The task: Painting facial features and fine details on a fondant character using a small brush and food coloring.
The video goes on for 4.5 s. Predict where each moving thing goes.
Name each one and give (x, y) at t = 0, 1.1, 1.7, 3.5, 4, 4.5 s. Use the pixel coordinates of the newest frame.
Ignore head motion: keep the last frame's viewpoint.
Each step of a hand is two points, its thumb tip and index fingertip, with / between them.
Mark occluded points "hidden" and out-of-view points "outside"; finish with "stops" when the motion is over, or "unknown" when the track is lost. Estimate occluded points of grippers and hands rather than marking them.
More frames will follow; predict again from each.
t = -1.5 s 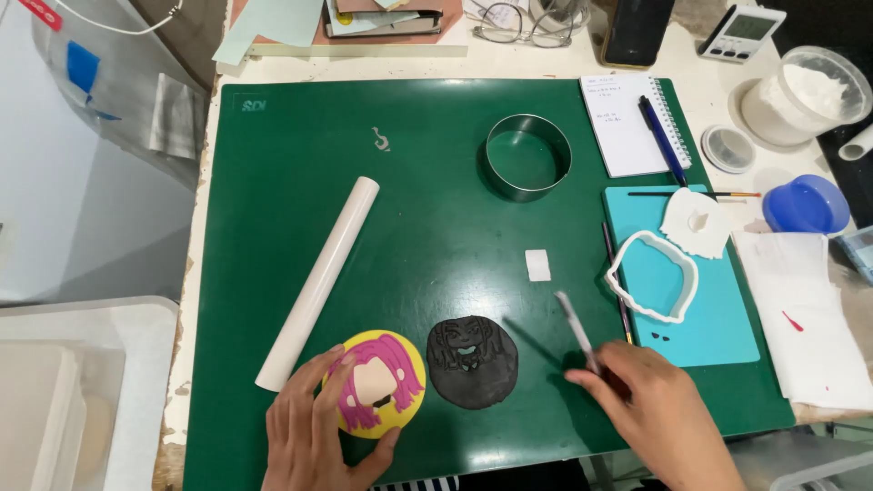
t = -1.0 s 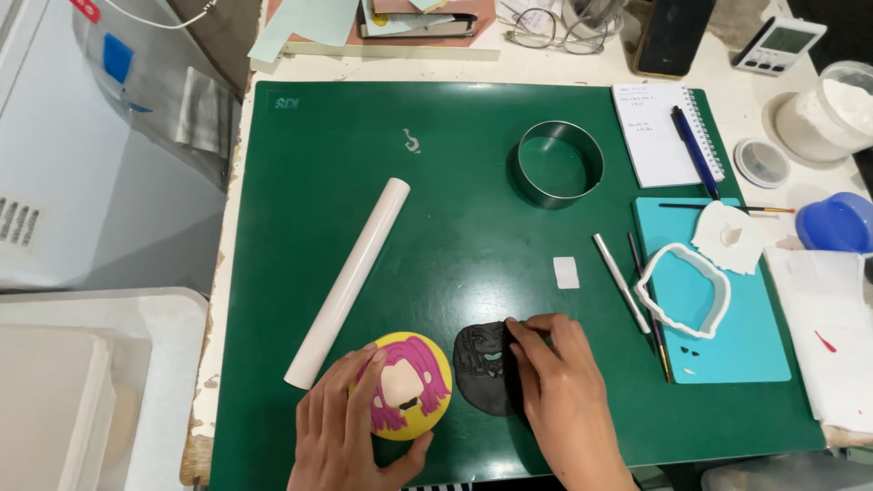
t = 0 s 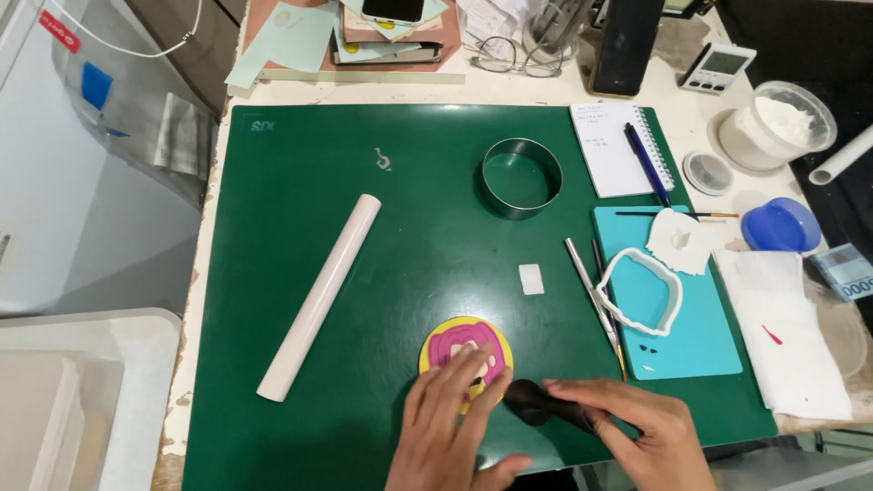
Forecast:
large piece of black fondant: (543, 406) (387, 455) (344, 437) hidden hidden hidden
purple fine paintbrush: (610, 308) (592, 324) (573, 353) (542, 364) (540, 361) (569, 352)
left hand: (525, 457)/(510, 372) (344, 445)/(373, 428) (365, 424)/(370, 432) (385, 430)/(388, 472) (391, 442)/(375, 484) (361, 437)/(386, 473)
right hand: (587, 405)/(553, 388) (596, 356)/(610, 368) (531, 356)/(528, 352) (506, 369)/(502, 356) (508, 365)/(502, 358) (529, 353)/(525, 352)

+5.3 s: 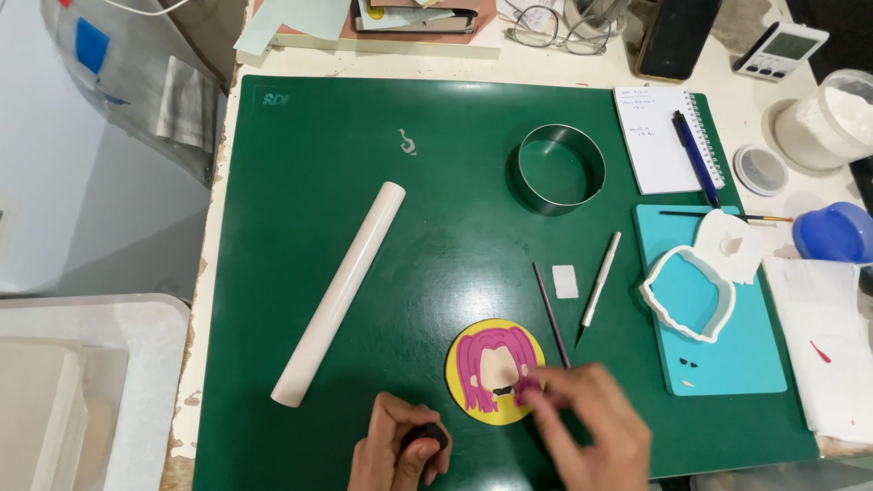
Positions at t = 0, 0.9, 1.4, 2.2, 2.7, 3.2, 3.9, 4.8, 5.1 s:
thin black fondant strand: hidden (728, 374) (728, 374) (726, 374) hidden hidden hidden hidden (735, 358)
left hand: (432, 431)/(429, 430) (399, 415)/(410, 423) (406, 407)/(413, 419) (407, 408)/(414, 418) (409, 410)/(413, 418) (411, 410)/(416, 419) stops
right hand: (531, 399)/(534, 368) (725, 382)/(734, 373) (784, 455)/(738, 368) (792, 452)/(754, 366) (742, 436)/(802, 375) (761, 436)/(818, 377) (769, 422)/(830, 371) (755, 414)/(803, 361) (749, 407)/(800, 362)

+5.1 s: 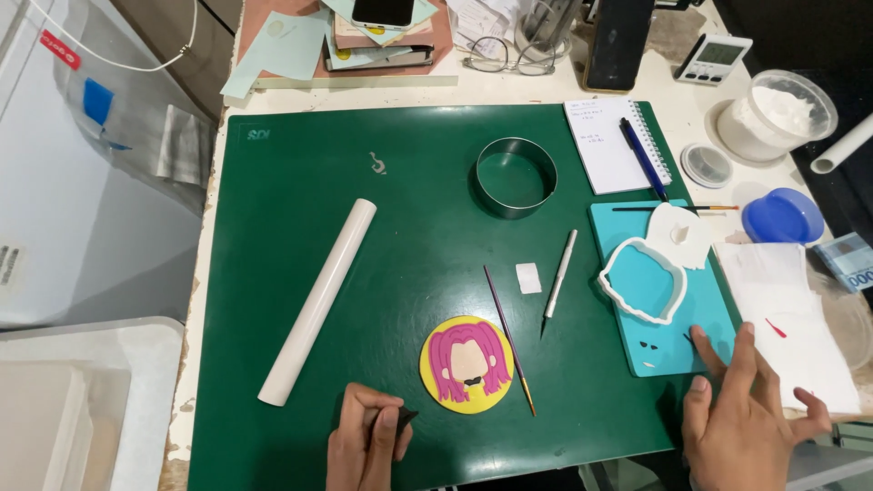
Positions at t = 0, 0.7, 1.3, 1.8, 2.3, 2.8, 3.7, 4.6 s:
large piece of black fondant: (404, 421) (404, 417) (406, 420) (405, 421) (408, 419) (407, 419) (404, 418) (380, 397)
thin black fondant strand: (687, 337) (690, 346) (690, 346) (690, 346) (708, 343) (702, 327) (706, 341) (693, 341)
left hand: (392, 401)/(399, 413) (390, 399)/(398, 411) (395, 400)/(400, 412) (393, 401)/(400, 414) (396, 398)/(401, 412) (391, 398)/(401, 409) (387, 398)/(401, 409) (390, 392)/(402, 372)
right hand: (705, 382)/(748, 337) (742, 359)/(757, 312) (711, 374)/(735, 329) (705, 364)/(753, 313) (712, 383)/(742, 334) (712, 382)/(728, 323) (718, 381)/(713, 324) (553, 321)/(563, 319)

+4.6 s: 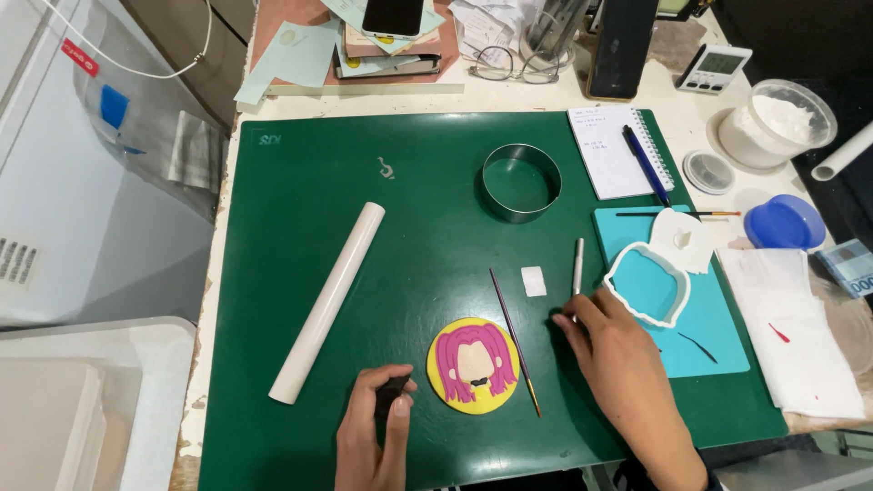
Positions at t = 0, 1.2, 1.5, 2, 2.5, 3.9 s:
silver craft knife: (577, 281) (722, 428) (708, 419) (701, 415) (697, 414) (702, 448)
thin black fondant strand: (698, 346) (698, 346) (698, 346) (698, 346) (698, 346) (687, 361)
left hand: (400, 391)/(411, 372) (411, 393)/(405, 360) (426, 382)/(403, 367) (421, 381)/(405, 385) (426, 385)/(407, 385) (431, 392)/(412, 383)
right hand: (559, 322)/(568, 319) (718, 369)/(712, 358) (692, 373)/(709, 367) (684, 374)/(698, 368) (684, 372)/(696, 367) (687, 417)/(685, 413)

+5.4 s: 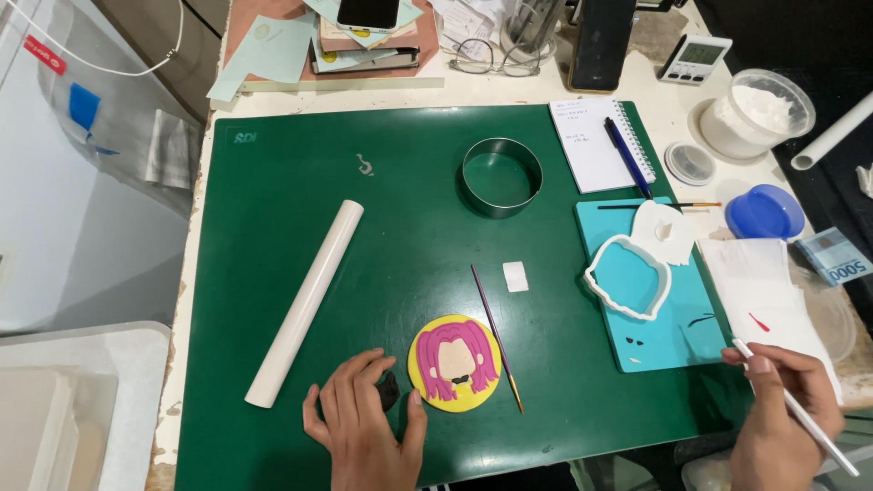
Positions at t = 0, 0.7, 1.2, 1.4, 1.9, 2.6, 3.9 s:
silver craft knife: (788, 400) (785, 396) (802, 398) (803, 397) (814, 394) (564, 412) (520, 409)
thin black fondant strand: (701, 318) (694, 321) (702, 330) (707, 329) (679, 321) stops
tiny black fondant eyelash piece: hidden hidden hidden hidden (731, 315) (471, 363) (443, 361)
left hand: (416, 392)/(391, 367) (532, 437)/(532, 402) (716, 385)/(729, 349) (711, 377)/(727, 346) (698, 373)/(705, 351) (426, 420)/(411, 381) (445, 403)/(430, 358)
right hand: (757, 348)/(755, 347) (758, 355)/(746, 351) (780, 365)/(765, 359) (780, 360)/(763, 353) (795, 360)/(780, 355) (523, 396)/(515, 384) (485, 391)/(478, 381)

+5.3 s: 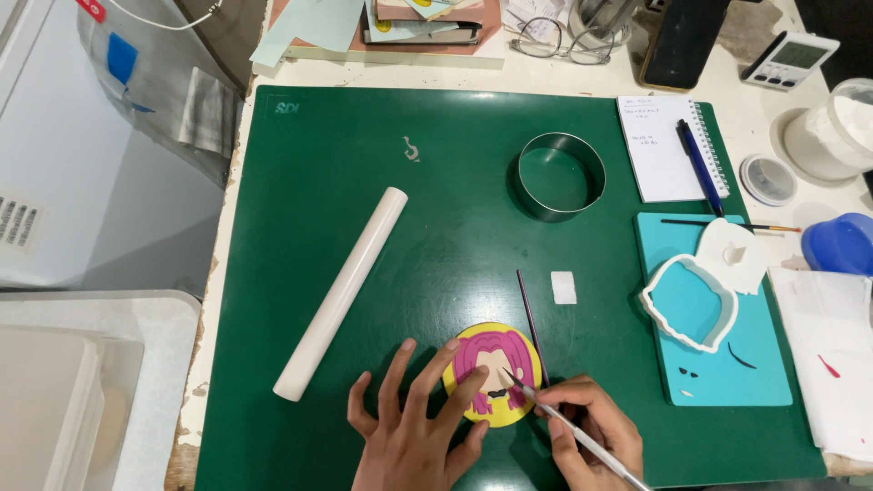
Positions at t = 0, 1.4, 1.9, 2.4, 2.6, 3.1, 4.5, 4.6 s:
silver craft knife: (580, 436) (577, 441) (578, 441) (584, 452) (561, 471) (781, 451) (797, 426) (793, 418)
left hand: (483, 419)/(479, 376) (489, 422)/(477, 381) (489, 419)/(468, 379) (495, 428)/(482, 389) (499, 443)/(488, 447) (505, 464)/(478, 455) (497, 451)/(481, 439) (496, 449)/(482, 438)
right hand: (552, 414)/(537, 399) (542, 418)/(522, 409) (545, 417)/(522, 407) (549, 429)/(526, 433) (533, 453)/(516, 470) (742, 440)/(714, 426) (780, 386)/(747, 362) (778, 379)/(749, 353)

